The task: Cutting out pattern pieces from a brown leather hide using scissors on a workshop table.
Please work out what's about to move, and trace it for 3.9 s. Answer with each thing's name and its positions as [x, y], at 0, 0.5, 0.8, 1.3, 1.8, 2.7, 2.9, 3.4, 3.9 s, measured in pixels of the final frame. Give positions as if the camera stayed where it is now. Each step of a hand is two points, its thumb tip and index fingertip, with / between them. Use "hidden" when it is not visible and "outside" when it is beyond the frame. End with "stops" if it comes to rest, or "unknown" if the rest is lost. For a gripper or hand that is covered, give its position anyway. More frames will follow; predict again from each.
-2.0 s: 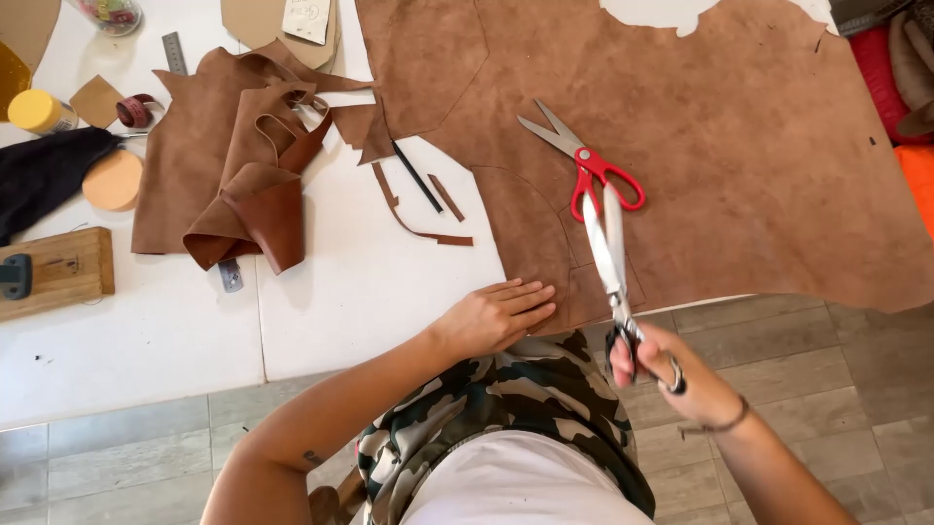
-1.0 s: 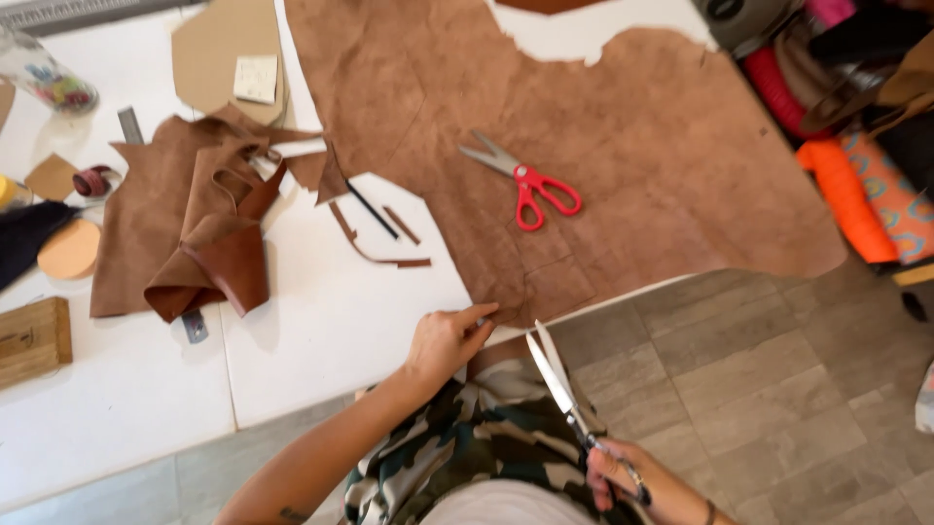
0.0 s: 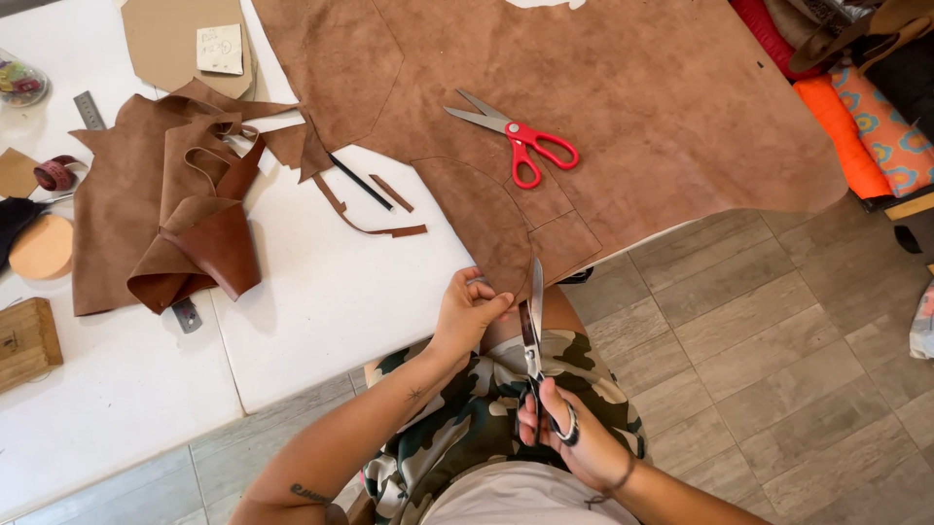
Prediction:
large steel shears with black handles: [533, 357] [541, 335] [546, 334] [548, 332] [549, 335] [545, 322] [544, 315] [545, 312] [543, 302]
left hand: [508, 293]/[488, 271] [508, 300]/[479, 260] [507, 302]/[467, 248] stops
right hand: [548, 378]/[528, 413] [551, 360]/[533, 391] [556, 360]/[549, 397] [546, 364]/[554, 400] [541, 371]/[559, 405] [536, 360]/[555, 394] [541, 353]/[549, 390] [534, 344]/[553, 378] [536, 331]/[544, 367]

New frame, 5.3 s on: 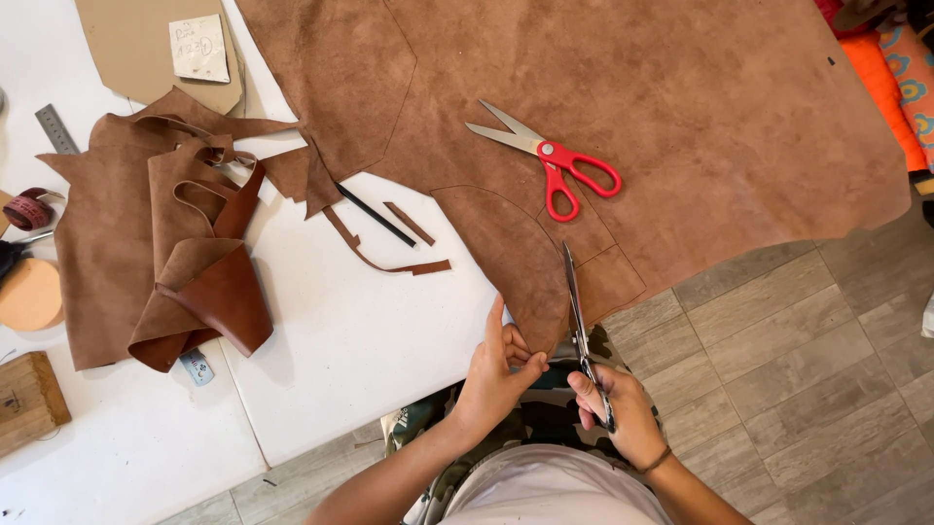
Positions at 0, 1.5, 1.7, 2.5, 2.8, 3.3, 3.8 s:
large steel shears with black handles: [581, 340] [640, 419] [677, 353] [512, 200] [642, 190] [682, 361] [589, 323]
left hand: [542, 358]/[499, 291] [517, 388]/[483, 320] [459, 471]/[433, 416] [520, 333]/[503, 306] [552, 339]/[561, 310] [567, 310]/[567, 297] [562, 343]/[577, 326]
right hand: [570, 373]/[593, 408] [678, 466]/[649, 444] [687, 413]/[722, 381] [535, 242]/[544, 213] [673, 236]/[641, 252] [721, 363]/[735, 404] [597, 335]/[591, 376]

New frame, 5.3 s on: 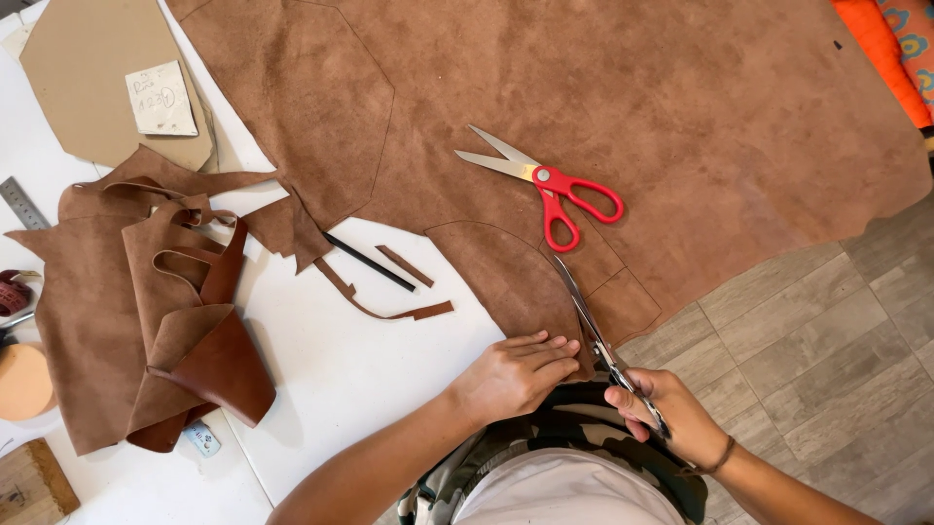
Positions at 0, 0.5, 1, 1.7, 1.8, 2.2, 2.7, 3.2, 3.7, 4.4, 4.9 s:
large steel shears with black handles: [603, 350] [596, 335] [594, 334] [602, 334] [602, 328] [593, 321] [597, 319] [597, 315] [592, 306] [593, 301] [588, 293]
right hand: [602, 390]/[636, 416] [601, 373]/[623, 405] [595, 373]/[622, 403] [605, 375]/[639, 394] [613, 364]/[641, 393] [600, 362]/[625, 386] [603, 359]/[640, 377] [608, 360]/[639, 374] [604, 350]/[639, 363] [615, 342]/[644, 365] [606, 334]/[642, 343]

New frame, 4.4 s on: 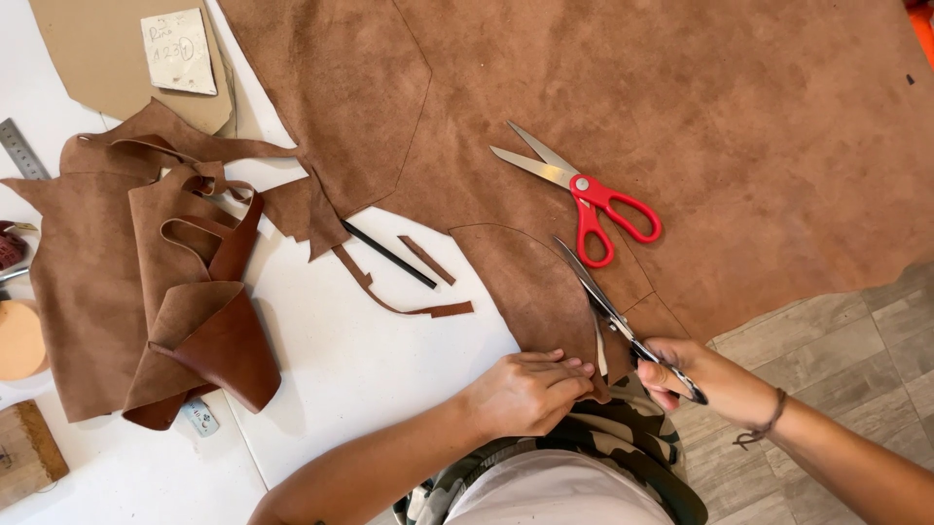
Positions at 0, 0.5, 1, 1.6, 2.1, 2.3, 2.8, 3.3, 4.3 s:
large steel shears with black handles: [617, 319] [611, 309] [614, 307] [606, 296] [610, 294] [611, 293] [601, 286] [608, 285] [600, 275]
curved brown leather pattern piece: [539, 295] [538, 294] [533, 295] [535, 295] [530, 295] [527, 296] [548, 315] stops
left hand: [575, 389]/[589, 380] [576, 391]/[589, 382] [570, 396]/[586, 383] [569, 399]/[586, 389] [566, 396]/[584, 389] [587, 424]/[581, 392] [577, 370]/[518, 273] stops
right hand: [638, 367]/[662, 391] [628, 356]/[662, 368] [630, 357]/[672, 369] [629, 338]/[662, 349] [627, 337]/[668, 347] [632, 341]/[667, 347] [629, 323]/[664, 338] [632, 326]/[677, 325] [624, 309]/[669, 305]

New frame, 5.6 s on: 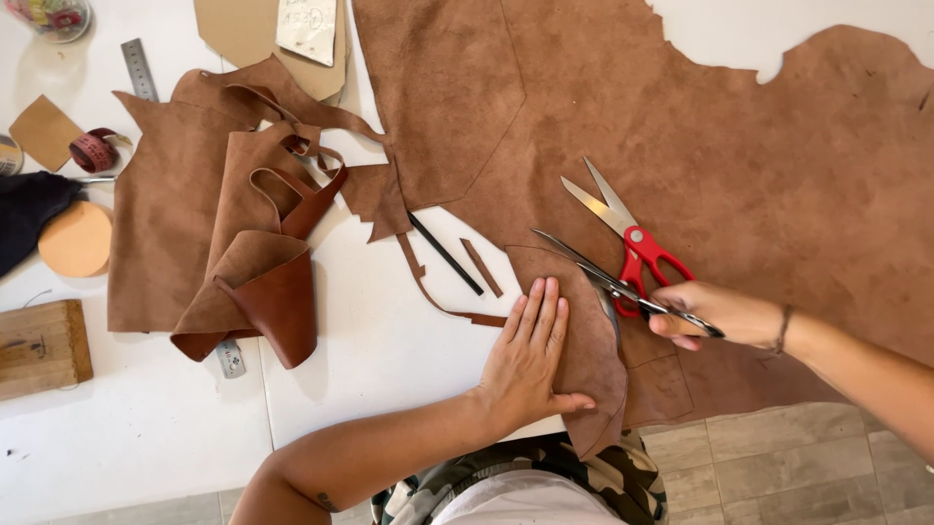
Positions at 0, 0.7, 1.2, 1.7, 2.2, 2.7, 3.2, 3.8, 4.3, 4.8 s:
large steel shears with black handles: [620, 289] [628, 279] [622, 272] [625, 265] [611, 262] [604, 255] [599, 254] [598, 250] [589, 238] [581, 237]
curved brown leather pattern piece: [581, 344] [581, 341] [581, 336] [583, 333] [583, 335] [584, 335] [583, 338] [575, 331] [566, 320] [558, 313]
left hand: [595, 404]/[566, 298] [597, 404]/[567, 296] [598, 403]/[569, 295] [599, 404]/[568, 294] [599, 405]/[568, 295] [598, 405]/[569, 294] [598, 403]/[569, 295] [529, 268]/[501, 258] [540, 242]/[503, 283] [518, 244]/[523, 258]
right hand: [651, 324]/[681, 330] [657, 316]/[706, 308] [651, 299]/[687, 298] [658, 294]/[700, 287] [643, 288]/[693, 279] [643, 278]/[675, 267] [637, 277]/[674, 260] [639, 275]/[671, 272] [630, 259]/[665, 260] [613, 247]/[640, 267]

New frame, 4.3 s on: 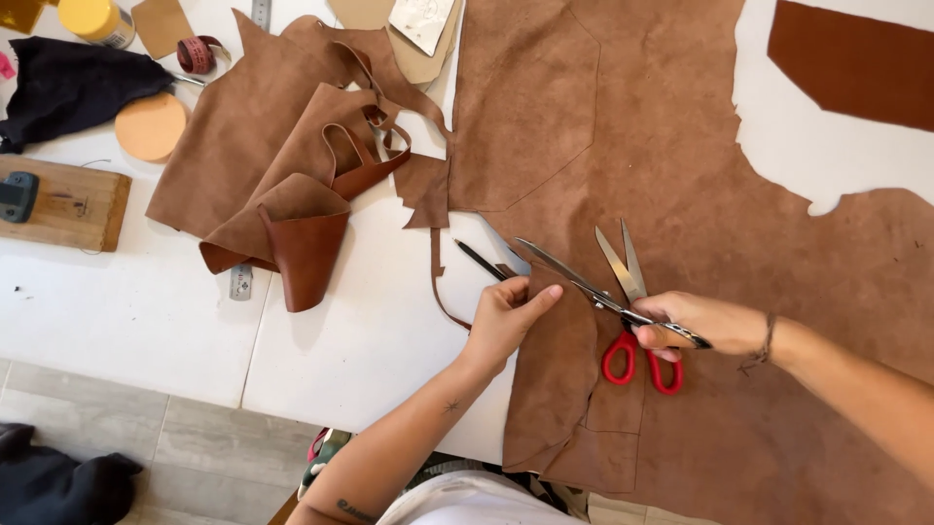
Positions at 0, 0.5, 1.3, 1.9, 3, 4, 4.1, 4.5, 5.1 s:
large steel shears with black handles: [604, 300] [597, 296] [601, 296] [601, 297] [583, 284] [571, 282] [571, 282] [567, 278] [566, 240]
curved brown leather pattern piece: [555, 367] [548, 358] [550, 365] [550, 366] [544, 365] [540, 366] [539, 366] [537, 364] [533, 343]
left hand: [558, 287]/[510, 311] [536, 280]/[536, 294] [544, 285]/[542, 299] [544, 286]/[542, 297] [533, 287]/[539, 296] [534, 292]/[539, 302] [533, 293]/[537, 302] [528, 286]/[532, 300] [523, 271]/[526, 280]
right hand: [634, 335]/[667, 348] [623, 317]/[640, 345] [628, 328]/[655, 343] [622, 338]/[659, 337] [609, 325]/[645, 321] [599, 322]/[625, 321] [596, 325]/[628, 321] [599, 316]/[617, 314] [573, 307]/[592, 278]

